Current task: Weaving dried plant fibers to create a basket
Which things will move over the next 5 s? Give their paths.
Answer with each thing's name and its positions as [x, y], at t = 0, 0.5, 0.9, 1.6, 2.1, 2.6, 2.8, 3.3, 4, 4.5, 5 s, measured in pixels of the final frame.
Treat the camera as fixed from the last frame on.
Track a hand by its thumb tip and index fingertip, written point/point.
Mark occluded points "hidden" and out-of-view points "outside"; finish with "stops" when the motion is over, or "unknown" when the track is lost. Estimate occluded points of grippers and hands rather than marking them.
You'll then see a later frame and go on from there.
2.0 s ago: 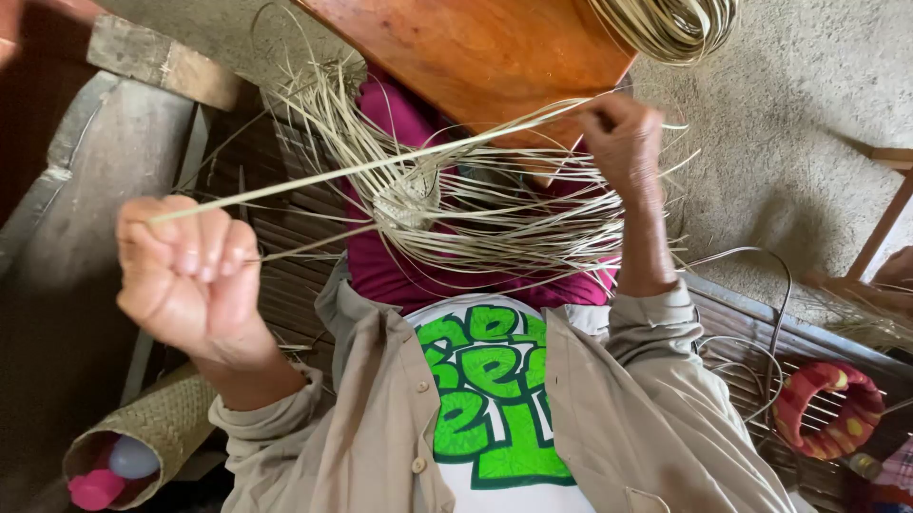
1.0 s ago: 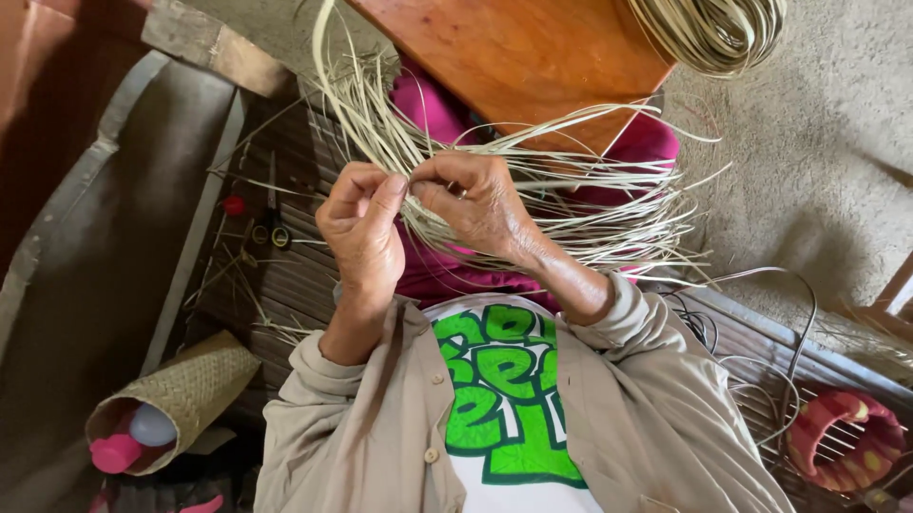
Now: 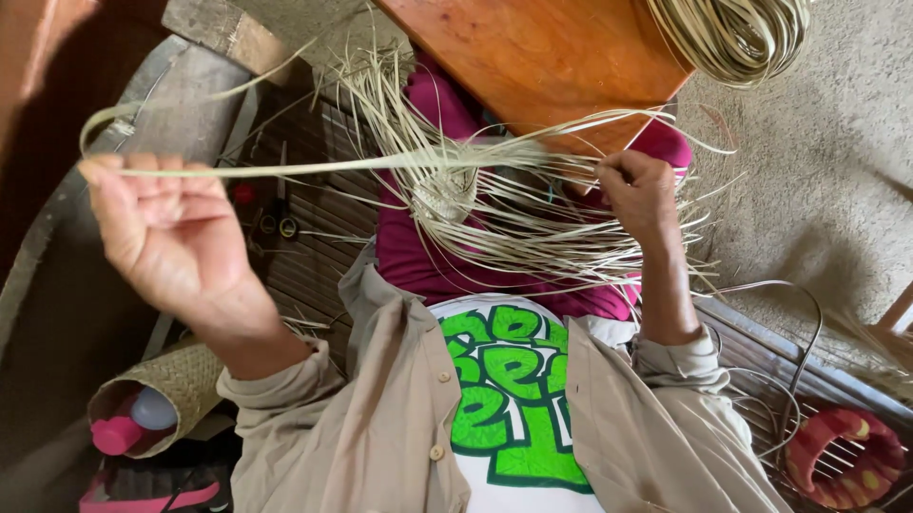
long pale fiber strip: [328, 167] [350, 158] [433, 170] [278, 242] [576, 206] [519, 196] [569, 106] [570, 136] [578, 131] [625, 143] [511, 190]
left hand: [93, 181]/[107, 178] [497, 184]/[494, 192] [395, 166]/[402, 167] [511, 220]/[505, 225] [384, 198]/[390, 207] [373, 203]/[379, 202] [418, 216]/[422, 211] [464, 220]/[460, 219] [438, 232]/[438, 231] [468, 221]/[468, 224] [372, 203]/[374, 203]
right hand: [598, 168]/[593, 177] [514, 195]/[501, 196] [587, 171]/[576, 175] [526, 225]/[523, 244] [764, 233]/[778, 259] [874, 163]/[904, 153] [588, 214]/[581, 195] [515, 199]/[507, 167] [675, 127]/[656, 140] [472, 226]/[475, 215] [564, 186]/[563, 183]

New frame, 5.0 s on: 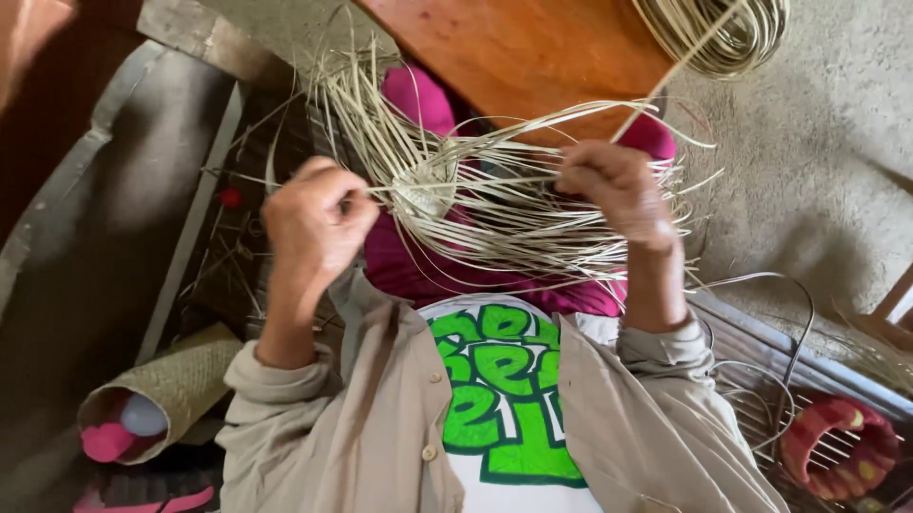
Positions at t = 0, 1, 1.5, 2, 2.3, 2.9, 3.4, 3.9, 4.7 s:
long pale fiber strip: [499, 180] [550, 114] [579, 101] [519, 100] [550, 108] [588, 141] [547, 139] [548, 150] [560, 168]
left hand: [358, 196]/[360, 196] [421, 212]/[414, 221] [408, 193]/[412, 173] [434, 199]/[435, 198] [423, 209]/[423, 212] [443, 210]/[441, 217] [431, 218]/[430, 226] [429, 221]/[426, 227] [418, 221]/[415, 229]
right hand: [554, 174]/[553, 171] [475, 176]/[461, 180] [466, 160]/[470, 173] [439, 187]/[441, 177] [537, 153]/[495, 132] [488, 174]/[485, 187] [514, 186]/[498, 161] [503, 174]/[500, 188] [781, 117]/[787, 123]

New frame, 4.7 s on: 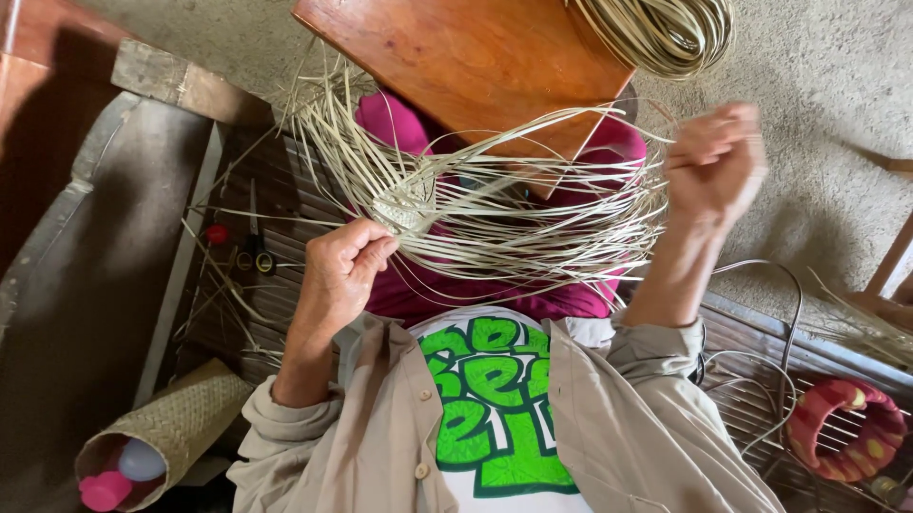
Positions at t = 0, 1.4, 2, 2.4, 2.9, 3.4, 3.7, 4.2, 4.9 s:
long pale fiber strip: [528, 178] [464, 169] [429, 230] [502, 196] [507, 142] [345, 244] [303, 169] [288, 160] [402, 131]
left hand: [395, 242]/[392, 250] [395, 245]/[385, 240] [423, 234]/[428, 232] [332, 225]/[346, 226] [396, 244]/[399, 240] [403, 224]/[410, 219] [222, 145]/[223, 150] [223, 128]/[214, 136] [399, 187]/[392, 175]
right hand: [734, 112]/[739, 117] [556, 113]/[547, 116] [436, 229]/[437, 246] [676, 178]/[678, 205] [470, 216]/[445, 198] [410, 277]/[404, 272] [534, 251]/[524, 245] [690, 256]/[685, 262] [426, 208]/[430, 208]

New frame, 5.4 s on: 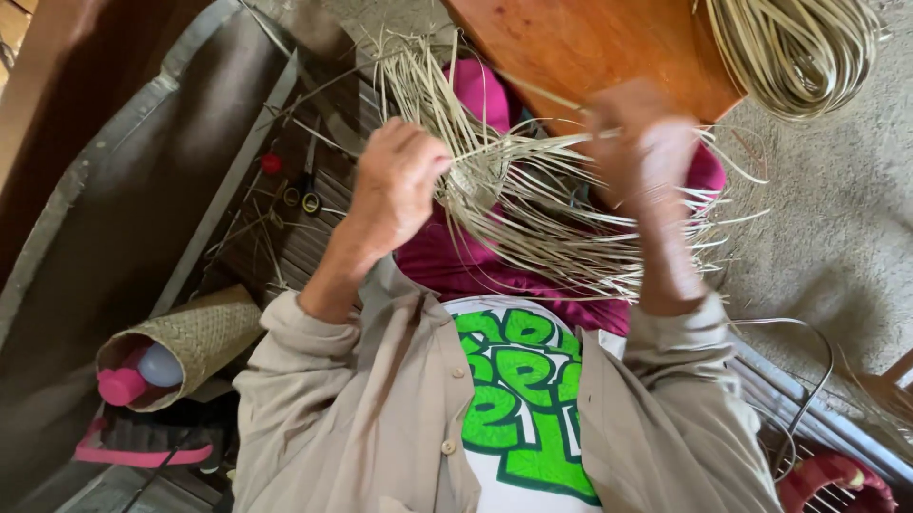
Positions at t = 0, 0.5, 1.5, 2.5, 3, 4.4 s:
partly woven basket with loose fiber ends: [478, 177] [470, 186] [466, 200] [461, 208] [469, 203] [469, 204]
long pale fiber strip: [542, 94] [626, 118] hidden hidden hidden hidden
left hand: [451, 156]/[446, 165] [456, 165]/[447, 167] [444, 188]/[442, 190] [446, 190]/[449, 188] [453, 189]/[453, 190] [454, 188]/[459, 190]
right hand: [597, 110]/[597, 111] [492, 190]/[497, 179] [475, 205]/[469, 177] [446, 194]/[446, 191] [458, 174]/[447, 170] [469, 174]/[456, 174]

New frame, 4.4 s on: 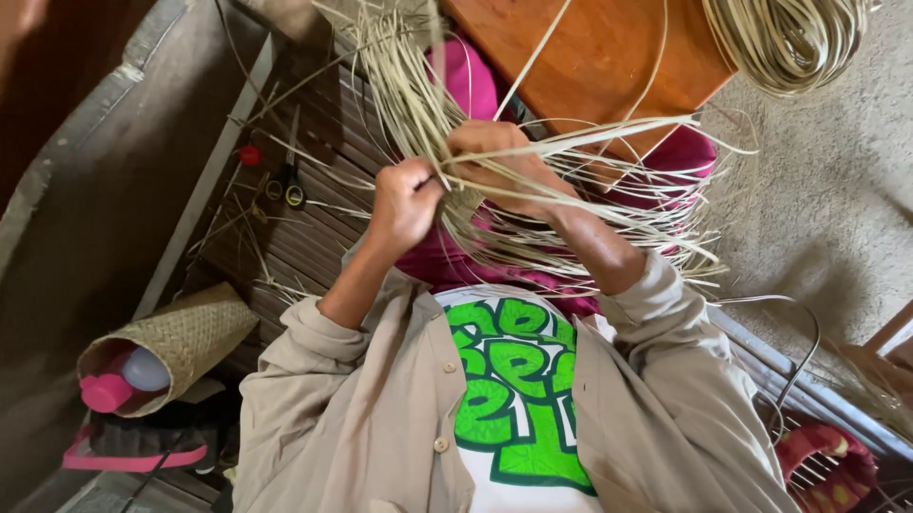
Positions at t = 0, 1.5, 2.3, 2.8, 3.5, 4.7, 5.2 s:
partly woven basket with loose fiber ends: [458, 197] [461, 196] [473, 190] [477, 187] [465, 191] [491, 172] [492, 175]
left hand: [441, 179]/[446, 181] [453, 176]/[458, 182] [459, 174]/[458, 177] [456, 168]/[451, 162] [344, 99]/[367, 119] [447, 154]/[402, 188] [447, 156]/[404, 190]
right hand: [457, 165]/[443, 166] [469, 182]/[458, 190] [485, 203]/[475, 189] [672, 152]/[774, 139] [470, 233]/[481, 237] [797, 94]/[785, 91] [841, 137]/[842, 130]

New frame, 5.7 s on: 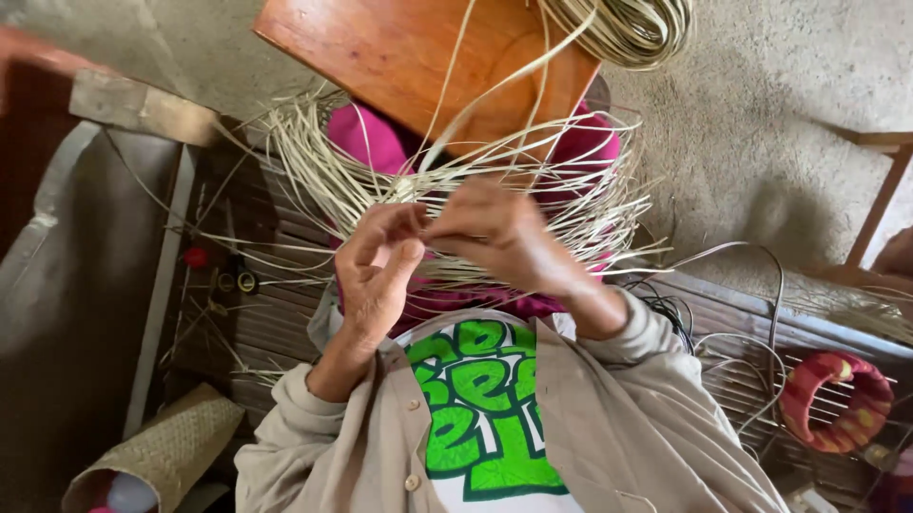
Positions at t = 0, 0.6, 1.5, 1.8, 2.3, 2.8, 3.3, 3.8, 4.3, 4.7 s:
long pale fiber strip: [471, 107] [324, 132] [364, 158] [392, 254] [346, 217] [324, 193] [374, 126] [257, 220] [228, 188] [250, 192]
left hand: [418, 236]/[418, 208] [274, 255]/[254, 253] [396, 258]/[383, 260] [393, 264]/[390, 262] [246, 293]/[246, 287] [14, 343]/[18, 351] [351, 218]/[335, 208] [189, 177]/[213, 175] [191, 150]/[214, 149] [212, 136]/[166, 136]
right hand: [440, 241]/[431, 232] [525, 91]/[520, 108] [389, 252]/[396, 241] [386, 267]/[388, 249] [475, 145]/[467, 151] [657, 48]/[645, 50] [352, 242]/[339, 229] [465, 291]/[447, 292] [651, 280]/[649, 285] [632, 230]/[633, 241]

